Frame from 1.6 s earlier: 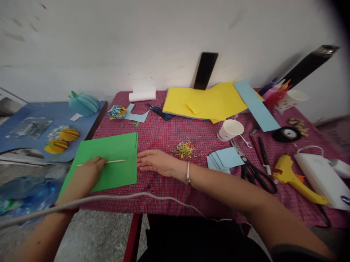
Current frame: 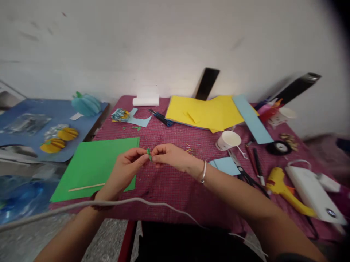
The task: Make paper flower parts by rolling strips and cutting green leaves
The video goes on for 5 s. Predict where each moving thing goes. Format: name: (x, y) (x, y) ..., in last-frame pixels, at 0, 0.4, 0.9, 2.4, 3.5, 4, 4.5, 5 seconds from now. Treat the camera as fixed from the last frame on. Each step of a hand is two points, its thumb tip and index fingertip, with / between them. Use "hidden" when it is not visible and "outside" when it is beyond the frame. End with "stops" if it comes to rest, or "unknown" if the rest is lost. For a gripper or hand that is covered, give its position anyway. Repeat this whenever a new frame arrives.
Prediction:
small green paper strip: (149, 154) (193, 150) (195, 154) (195, 158) (189, 153) (188, 153) stops
black-handled scissors: (244, 175) (244, 175) (244, 175) (244, 175) (246, 179) (272, 201) (217, 180) (211, 177)
left hand: (148, 156)/(148, 155) (192, 151)/(188, 151) (198, 156)/(195, 157) (196, 162)/(195, 161) (190, 154)/(187, 156) (190, 155)/(187, 157) (185, 152)/(182, 156) (187, 154)/(184, 159)
right hand: (151, 160)/(153, 160) (194, 154)/(196, 155) (196, 159)/(200, 161) (198, 162)/(200, 165) (252, 191)/(250, 177) (286, 223)/(266, 187) (227, 191)/(208, 174) (215, 187)/(201, 171)

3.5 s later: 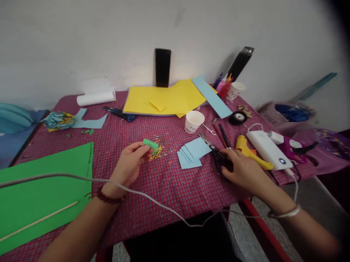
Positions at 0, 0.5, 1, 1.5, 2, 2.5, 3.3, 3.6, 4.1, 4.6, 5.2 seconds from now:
small green paper strip: (150, 144) (147, 144) (143, 143) (147, 145) (148, 147) (148, 147) (144, 145) (138, 143) (129, 139) (124, 138) (116, 136)
black-handled scissors: (217, 155) (240, 168) (187, 166) (181, 166) (183, 168) (184, 170) (181, 168) (176, 163) (165, 156) (160, 153) (158, 145)
left hand: (152, 145)/(150, 148) (150, 146)/(148, 149) (144, 144)/(142, 150) (149, 146)/(148, 153) (150, 147)/(148, 153) (148, 147)/(149, 153) (142, 144)/(144, 151) (137, 142)/(140, 148) (126, 138)/(128, 144) (121, 136)/(123, 142) (118, 134)/(116, 139)
right hand: (223, 165)/(220, 152) (252, 186)/(232, 156) (193, 173)/(176, 161) (181, 174)/(169, 161) (180, 177)/(170, 161) (181, 178)/(171, 160) (179, 176)/(168, 157) (174, 171)/(162, 154) (167, 162)/(152, 145) (163, 158)/(146, 142) (157, 151)/(146, 139)

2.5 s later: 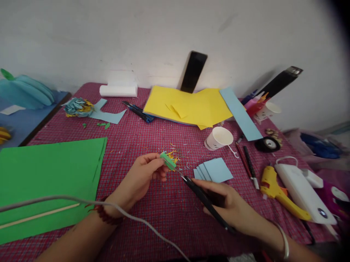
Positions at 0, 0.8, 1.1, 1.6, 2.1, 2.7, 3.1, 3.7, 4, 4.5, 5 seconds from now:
small green paper strip: (168, 161) (164, 158) (158, 154) (150, 149) (144, 145) (134, 140) (132, 139) (153, 144) (154, 147) (138, 154) (150, 148)
black-handled scissors: (202, 196) (199, 193) (194, 185) (185, 176) (179, 171) (178, 160) (232, 190) (242, 183) (249, 187) stops
narrow green paper offcut: hidden hidden hidden hidden hidden hidden hidden hidden (157, 145) (122, 127) (124, 134)
left hand: (167, 161)/(167, 167) (162, 157)/(163, 165) (158, 154)/(159, 161) (146, 147)/(148, 154) (141, 142)/(142, 149) (137, 139)/(134, 143) (140, 143)/(136, 143) (157, 154)/(151, 149) (158, 155)/(154, 153) (147, 157)/(145, 157) (153, 147)/(151, 152)
right hand: (200, 208)/(189, 180) (198, 205)/(186, 176) (193, 197)/(181, 171) (187, 185)/(173, 161) (182, 178)/(167, 156) (178, 169)/(165, 150) (243, 205)/(235, 181) (246, 193)/(235, 179) (164, 149)/(157, 139) (124, 123)/(118, 123) (237, 131)/(234, 133)

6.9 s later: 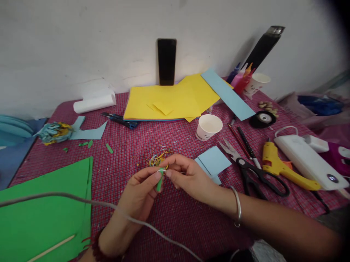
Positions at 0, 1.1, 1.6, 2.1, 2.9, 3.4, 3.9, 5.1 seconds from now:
small green paper strip: (160, 181) (158, 188) (164, 191) (167, 191) (164, 197) (169, 185) (172, 192) (168, 192)
thin toothpick: (171, 171) (161, 177) (168, 178) (177, 179) (169, 182) (177, 181) hidden (176, 181)
left hand: (164, 174)/(161, 169) (161, 174)/(160, 180) (166, 178)/(167, 186) (168, 182)/(168, 185) (167, 185)/(164, 191) (167, 185)/(169, 194) (170, 185)/(170, 187) (168, 181)/(167, 186)
right hand: (165, 173)/(161, 169) (170, 179)/(157, 180) (170, 180)/(171, 181) (172, 180)/(174, 185) (170, 189)/(170, 192) (174, 184)/(173, 187) (174, 181)/(174, 188) (176, 184)/(172, 189)

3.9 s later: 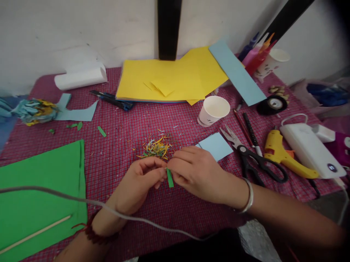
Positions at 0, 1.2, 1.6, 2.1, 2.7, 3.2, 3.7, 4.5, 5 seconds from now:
small green paper strip: (170, 178) (166, 178) (165, 181) (168, 179) (168, 177) (167, 183) (169, 179) (172, 174) (169, 169)
left hand: (168, 171)/(168, 173) (166, 167)/(165, 172) (168, 170)/(164, 174) (167, 170)/(169, 176) (170, 174)/(171, 176) (167, 172)/(166, 180) (166, 176)/(167, 183) (167, 169)/(171, 176) (171, 173)/(168, 176)
right hand: (172, 168)/(172, 173) (174, 170)/(171, 175) (172, 172)/(171, 177) (175, 169)/(174, 175) (177, 167)/(176, 174) (172, 175)/(172, 178) (174, 170)/(174, 176) stops

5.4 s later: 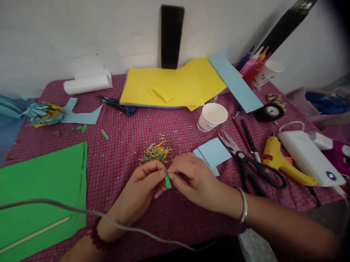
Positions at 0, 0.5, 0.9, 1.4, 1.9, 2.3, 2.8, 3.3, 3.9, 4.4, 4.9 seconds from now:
left hand: (168, 172)/(165, 179) (167, 174)/(164, 180) (167, 178)/(163, 184) (172, 182)/(167, 183) (168, 176)/(166, 180) (168, 177)/(166, 181) (172, 182)/(168, 188) (167, 174)/(165, 186) (166, 174)/(166, 190) (166, 175)/(163, 187) (164, 175)/(166, 185)
right hand: (172, 174)/(172, 181) (172, 176)/(170, 182) (172, 178)/(168, 180) (174, 178)/(174, 182) (171, 176)/(171, 182) (173, 176)/(172, 179) (173, 175)/(170, 179) (173, 177)/(169, 182) (173, 178)/(173, 183) (174, 172)/(171, 174) (173, 174)/(174, 180)

